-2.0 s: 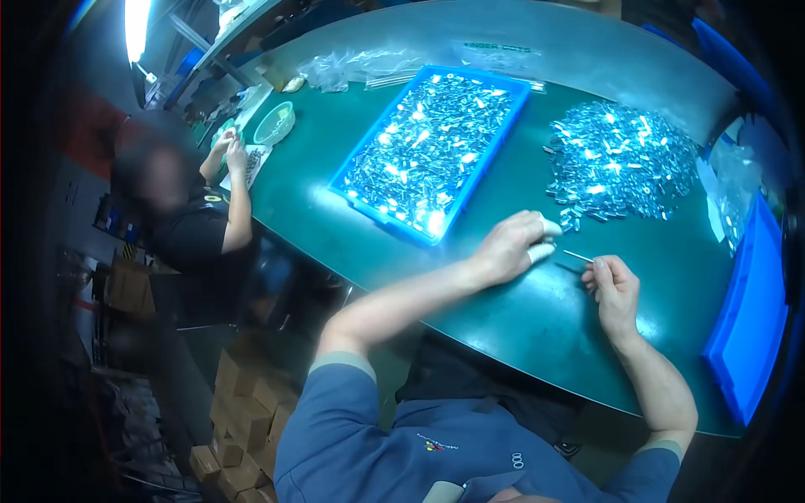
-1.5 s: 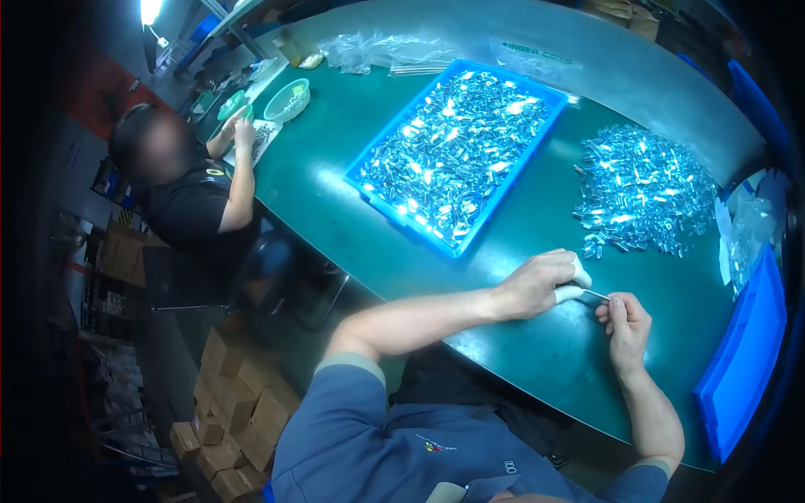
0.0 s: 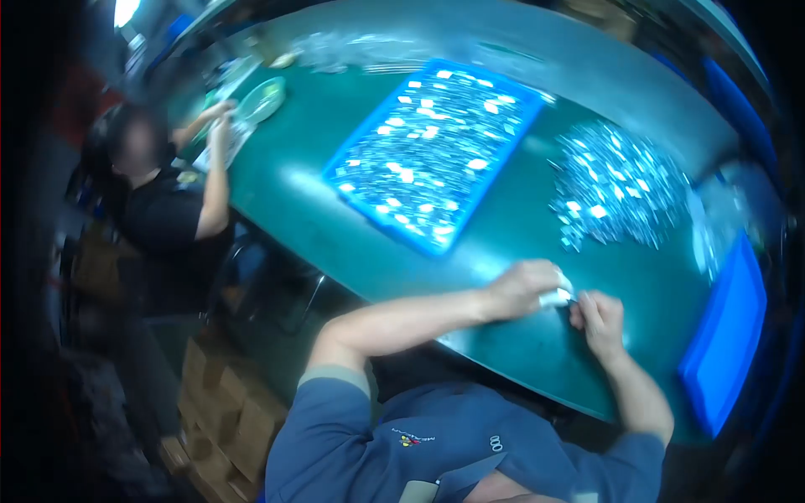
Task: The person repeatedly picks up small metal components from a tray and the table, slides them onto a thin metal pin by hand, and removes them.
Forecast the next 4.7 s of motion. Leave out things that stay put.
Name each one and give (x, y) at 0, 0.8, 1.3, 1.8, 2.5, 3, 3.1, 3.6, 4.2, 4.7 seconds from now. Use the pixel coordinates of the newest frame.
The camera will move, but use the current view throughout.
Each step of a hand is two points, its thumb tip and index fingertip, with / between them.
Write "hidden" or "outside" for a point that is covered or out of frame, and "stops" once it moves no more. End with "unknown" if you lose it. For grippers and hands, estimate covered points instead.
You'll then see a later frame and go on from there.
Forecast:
left hand: (563, 303)/(568, 292) (552, 189)/(562, 167) (691, 212)/(696, 195) (690, 197)/(690, 186) (678, 233)/(680, 222) (683, 253)/(682, 237) (685, 268)/(687, 246) (670, 274)/(673, 263) (645, 274)/(654, 267) (608, 265)/(618, 252)
right hand: (582, 294)/(574, 315) (554, 319)/(556, 318) (547, 326)/(550, 324) (551, 326)/(551, 325) (551, 324)/(554, 324) (552, 325)/(554, 323) (552, 324)/(554, 323) (550, 324)/(552, 323) (551, 329)/(554, 324) (553, 327)/(558, 322)

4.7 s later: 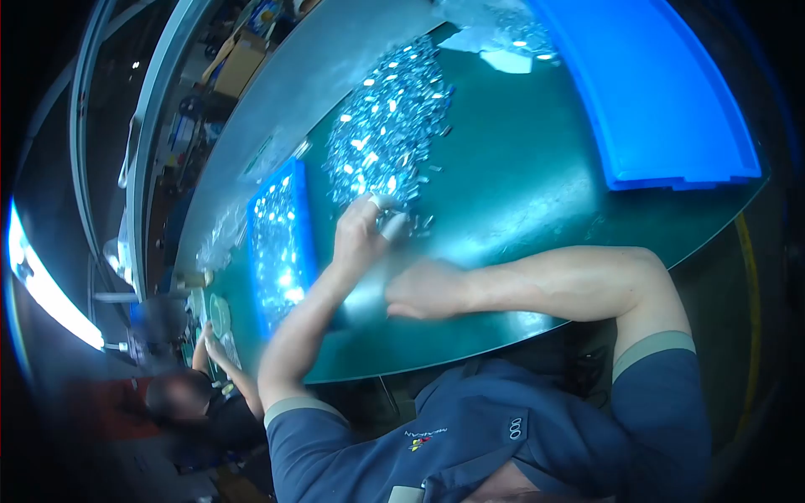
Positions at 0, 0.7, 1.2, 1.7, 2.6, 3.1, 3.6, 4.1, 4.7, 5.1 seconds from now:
thin metal pin: hidden (380, 272) (385, 285) (378, 267) (384, 269) (390, 255) (393, 274) (390, 251) (386, 259) (390, 262)
small metal sleeve: (389, 213) (369, 279) (381, 287) (298, 283) hidden hidden hidden hidden hidden hidden
small metal sleeve: hidden hidden hidden hidden (368, 255) (380, 263) (392, 277) (313, 273) hidden hidden
left hand: (400, 219)/(391, 205) (369, 282)/(368, 276) (381, 288)/(378, 282) (301, 283)/(295, 279) (364, 260)/(368, 250) (377, 268)/(375, 259) (395, 283)/(391, 273) (316, 275)/(310, 271) (364, 253)/(357, 243) (367, 258)/(362, 250)
right hand: (395, 314)/(406, 301) (385, 268)/(394, 269) (382, 284)/(407, 290) (386, 260)/(399, 270) (393, 263)/(399, 264) (399, 246)/(402, 252) (394, 269)/(414, 280) (398, 242)/(406, 256) (392, 249)/(404, 261) (397, 255)/(408, 264)

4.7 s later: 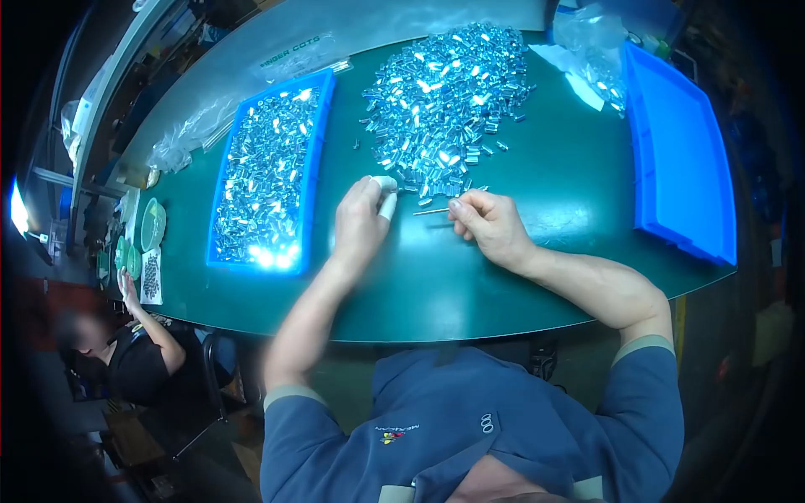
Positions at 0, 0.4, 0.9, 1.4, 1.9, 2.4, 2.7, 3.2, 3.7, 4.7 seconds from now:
small metal sleeve: (394, 191) (397, 200) (412, 203) (422, 208) (427, 216) hidden hidden hidden hidden hidden
small metal sleeve: hidden hidden hidden hidden hidden hidden (393, 180) (417, 212) (430, 221) hidden
left hand: (394, 198)/(393, 184) (399, 204)/(396, 193) (410, 204)/(413, 194) (418, 212)/(418, 200) (426, 224)/(427, 212) (289, 172)/(283, 161) (391, 189)/(383, 174) (414, 220)/(416, 204) (427, 229)/(433, 212) (394, 201)/(393, 191)
right hand: (453, 203)/(452, 220) (449, 211)/(450, 225) (455, 203)/(452, 213) (461, 196)/(456, 204) (443, 212)/(451, 237) (455, 198)/(454, 224) (454, 200)/(454, 222) (452, 205)/(450, 214) (444, 216)/(446, 228) (457, 197)/(454, 209)

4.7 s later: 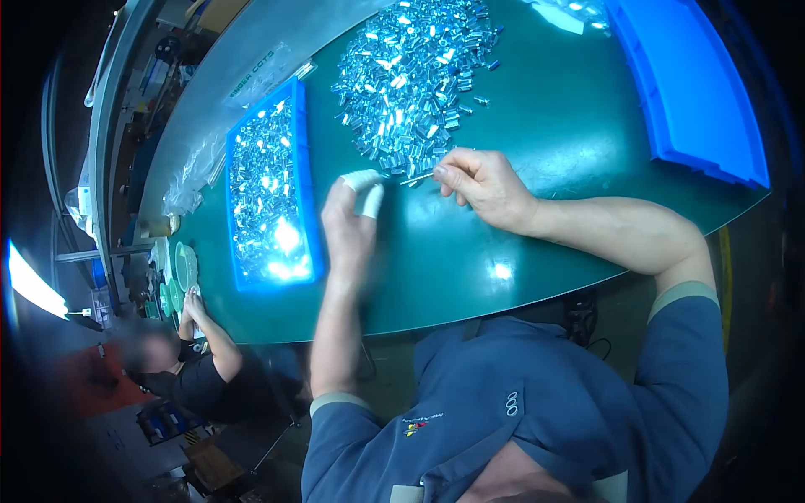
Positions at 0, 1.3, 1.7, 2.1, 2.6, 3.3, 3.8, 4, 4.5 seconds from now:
thin metal pin: (421, 177) (431, 199) (432, 197) (436, 196) (435, 196) (425, 193) (423, 195) (423, 196) (422, 188)
small metal sleeve: hidden hidden hidden hidden hidden hidden (369, 157) (370, 174) (396, 197)
left hand: (379, 190)/(375, 181) (429, 214)/(425, 197) (421, 214)/(416, 201) (420, 217)/(415, 202) (419, 218)/(414, 205) (268, 206)/(257, 197) (369, 163)/(367, 154) (371, 182)/(369, 167) (396, 204)/(388, 192)
right hand: (437, 172)/(440, 183) (431, 190)/(437, 203) (435, 189)/(443, 199) (435, 190)/(450, 203) (439, 191)/(449, 200) (435, 175)/(450, 198) (435, 179)/(447, 199) (433, 181)/(449, 200) (435, 178)/(444, 191)

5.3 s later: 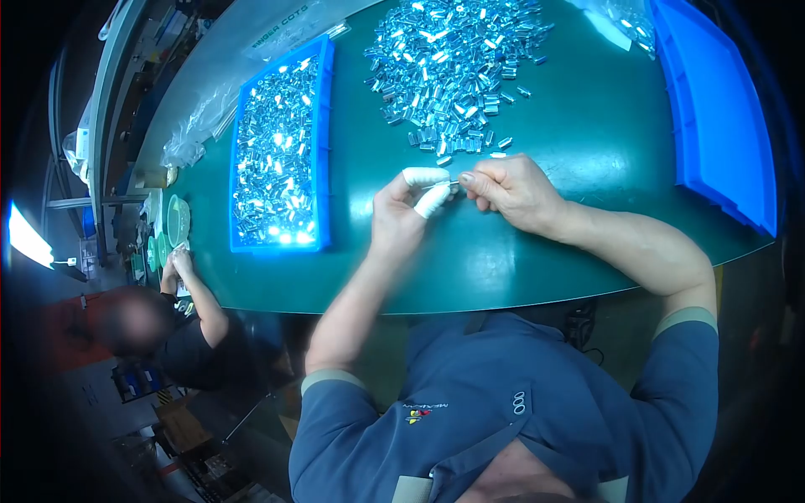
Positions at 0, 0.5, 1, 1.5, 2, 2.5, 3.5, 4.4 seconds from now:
small metal sleeve: hidden hidden hidden (409, 161) (421, 179) (445, 190) hidden hidden
small metal sleeve: hidden hidden hidden hidden hidden hidden (388, 126) (422, 187)
left hand: (444, 189)/(444, 175) (444, 194)/(439, 178) (305, 162)/(291, 143) (405, 172)/(403, 153) (423, 187)/(421, 174) (445, 198)/(444, 183) (392, 131)/(382, 127) (428, 197)/(416, 188)
right hand: (463, 179)/(476, 200) (464, 175)/(477, 196) (467, 169)/(477, 192) (465, 172)/(474, 188) (469, 171)/(471, 176) (463, 180)/(476, 195) (473, 162)/(479, 182) (482, 169)/(485, 179)

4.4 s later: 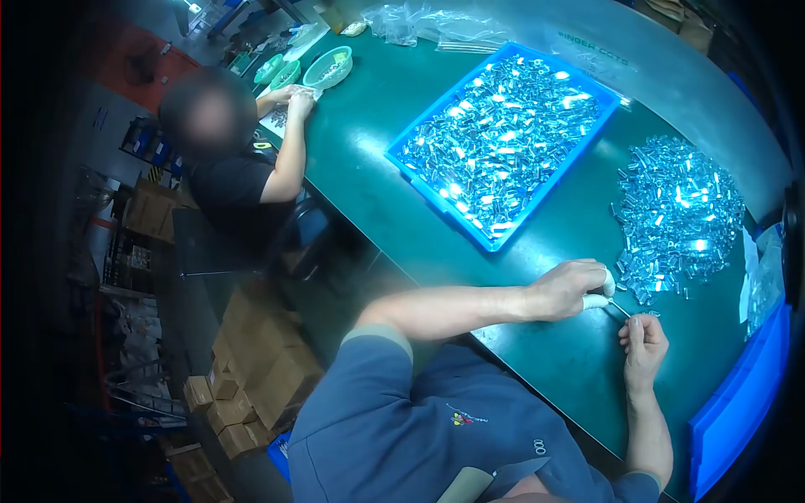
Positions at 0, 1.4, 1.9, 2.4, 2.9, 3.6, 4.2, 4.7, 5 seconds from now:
small metal sleeve: (608, 298) (605, 310) (599, 275) hidden hidden hidden hidden hidden hidden
small metal sleeve: hidden hidden hidden hidden (606, 287) (612, 291) (615, 312) (594, 282) hidden
left hand: (604, 308)/(604, 294) (606, 325)/(608, 311) (595, 279)/(602, 267) (612, 285)/(631, 272) (601, 291)/(613, 281) (612, 291)/(613, 284) (612, 317)/(617, 307) (591, 287)/(593, 277) (539, 180)/(549, 161)

